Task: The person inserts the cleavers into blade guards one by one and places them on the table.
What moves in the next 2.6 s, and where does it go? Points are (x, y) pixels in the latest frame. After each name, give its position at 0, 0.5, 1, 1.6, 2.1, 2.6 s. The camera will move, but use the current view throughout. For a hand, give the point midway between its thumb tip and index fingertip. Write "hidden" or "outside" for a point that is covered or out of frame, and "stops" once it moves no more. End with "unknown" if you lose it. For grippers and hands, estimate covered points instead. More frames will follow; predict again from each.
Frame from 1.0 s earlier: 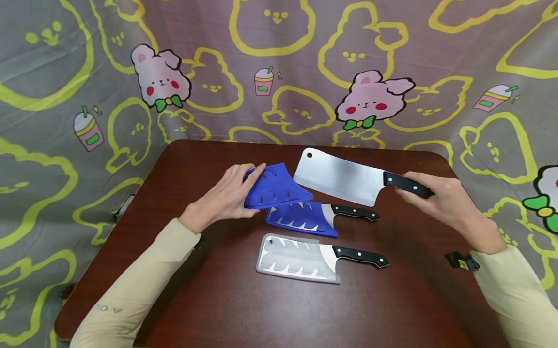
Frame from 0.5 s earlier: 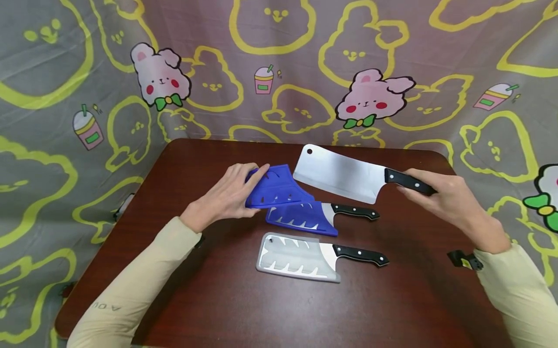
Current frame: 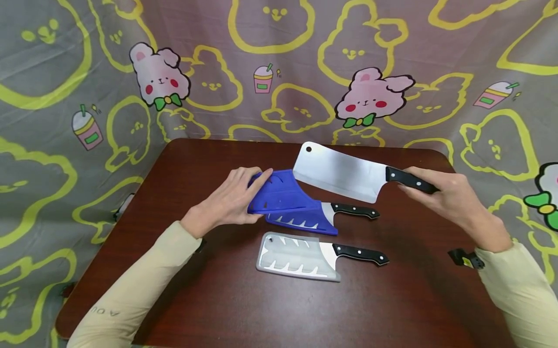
steel cleaver with black handle: (369, 175) (361, 188) (347, 210) (330, 210) (330, 200) (307, 181)
blue plastic blade guard: (278, 192) (272, 205) (274, 214) (302, 223) (304, 210) (288, 196)
left hand: (267, 195) (258, 203) (262, 211) (288, 223) (294, 211) (278, 199)
right hand: (401, 185) (395, 197) (381, 211) (356, 214) (356, 202) (368, 191)

